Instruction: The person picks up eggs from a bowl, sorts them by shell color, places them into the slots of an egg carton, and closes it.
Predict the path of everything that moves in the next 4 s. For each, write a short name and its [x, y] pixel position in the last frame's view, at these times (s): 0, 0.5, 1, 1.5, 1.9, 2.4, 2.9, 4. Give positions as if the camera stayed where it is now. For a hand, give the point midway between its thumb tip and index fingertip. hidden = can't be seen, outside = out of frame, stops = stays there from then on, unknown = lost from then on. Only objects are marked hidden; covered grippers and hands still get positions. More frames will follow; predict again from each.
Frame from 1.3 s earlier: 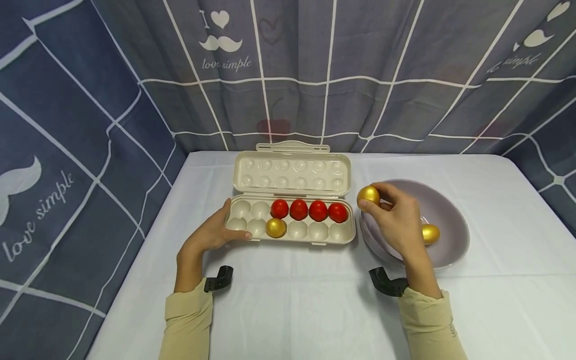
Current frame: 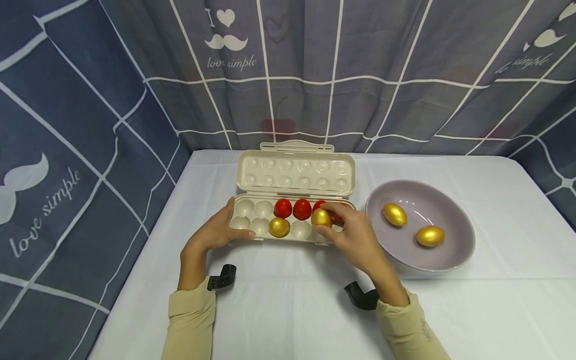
golden egg: [321, 218] [300, 227] stops
right hand: [314, 221] [293, 230] [296, 231] [298, 230] [298, 230] [299, 230] [316, 212] [371, 193]

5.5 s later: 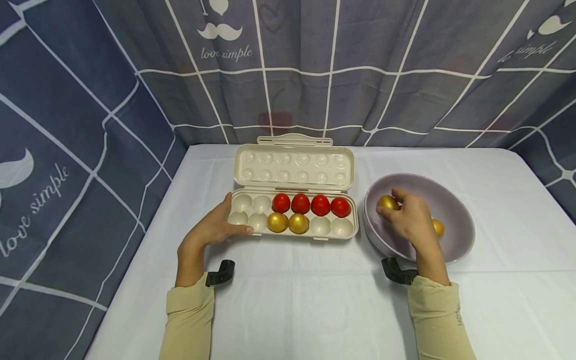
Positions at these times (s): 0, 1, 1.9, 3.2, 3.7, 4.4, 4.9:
golden egg: [388, 205] [376, 215] [379, 209] [358, 193] [344, 197] [321, 213] [320, 223]
right hand: [386, 200] [372, 215] [374, 212] [353, 193] [338, 198] [315, 214] [316, 224]

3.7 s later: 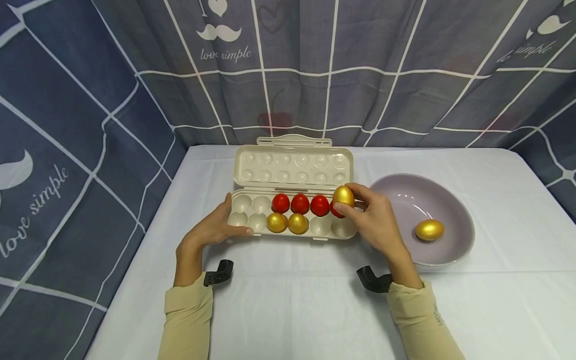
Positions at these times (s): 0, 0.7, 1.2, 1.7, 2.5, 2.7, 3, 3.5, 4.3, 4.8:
golden egg: [343, 197] [320, 213] [319, 223] stops
right hand: [337, 198] [314, 215] [315, 224] [313, 225] [313, 225] [314, 225] [317, 223] [325, 213] [373, 192] [394, 192]

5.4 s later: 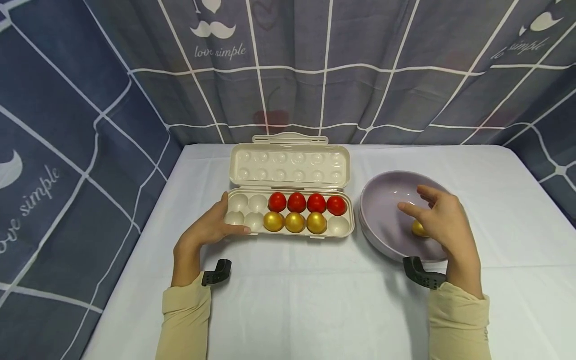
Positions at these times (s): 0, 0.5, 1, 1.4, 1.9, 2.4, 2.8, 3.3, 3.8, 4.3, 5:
golden egg: [421, 228] [421, 228] [420, 231] [399, 231] [389, 227] [381, 226] [379, 224] [385, 205] [387, 191] [370, 188] [351, 199]
right hand: [409, 195] [415, 201] [419, 208] [397, 214] [383, 218] [373, 231] [374, 231] [379, 205] [382, 188] [367, 187] [347, 198]

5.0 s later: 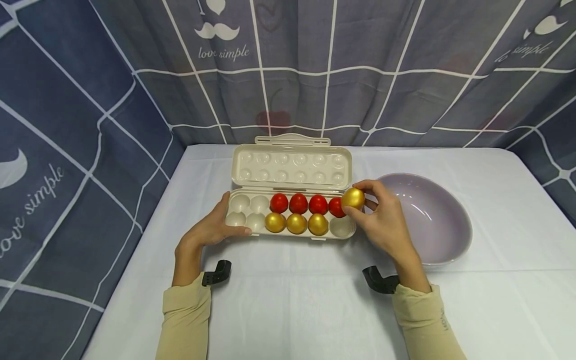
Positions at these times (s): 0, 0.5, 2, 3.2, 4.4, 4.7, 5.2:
golden egg: [353, 200] [342, 212] hidden [340, 225] hidden hidden hidden
cream plastic egg carton with hinged lid: [292, 192] [292, 192] [292, 192] [293, 191] [285, 209] [284, 211] [287, 213]
left hand: [240, 211] [242, 212] [242, 212] [241, 210] [231, 212] [229, 211] [251, 221]
right hand: [349, 200] [337, 213] [330, 217] [343, 155] [315, 215] [315, 227] [315, 227]

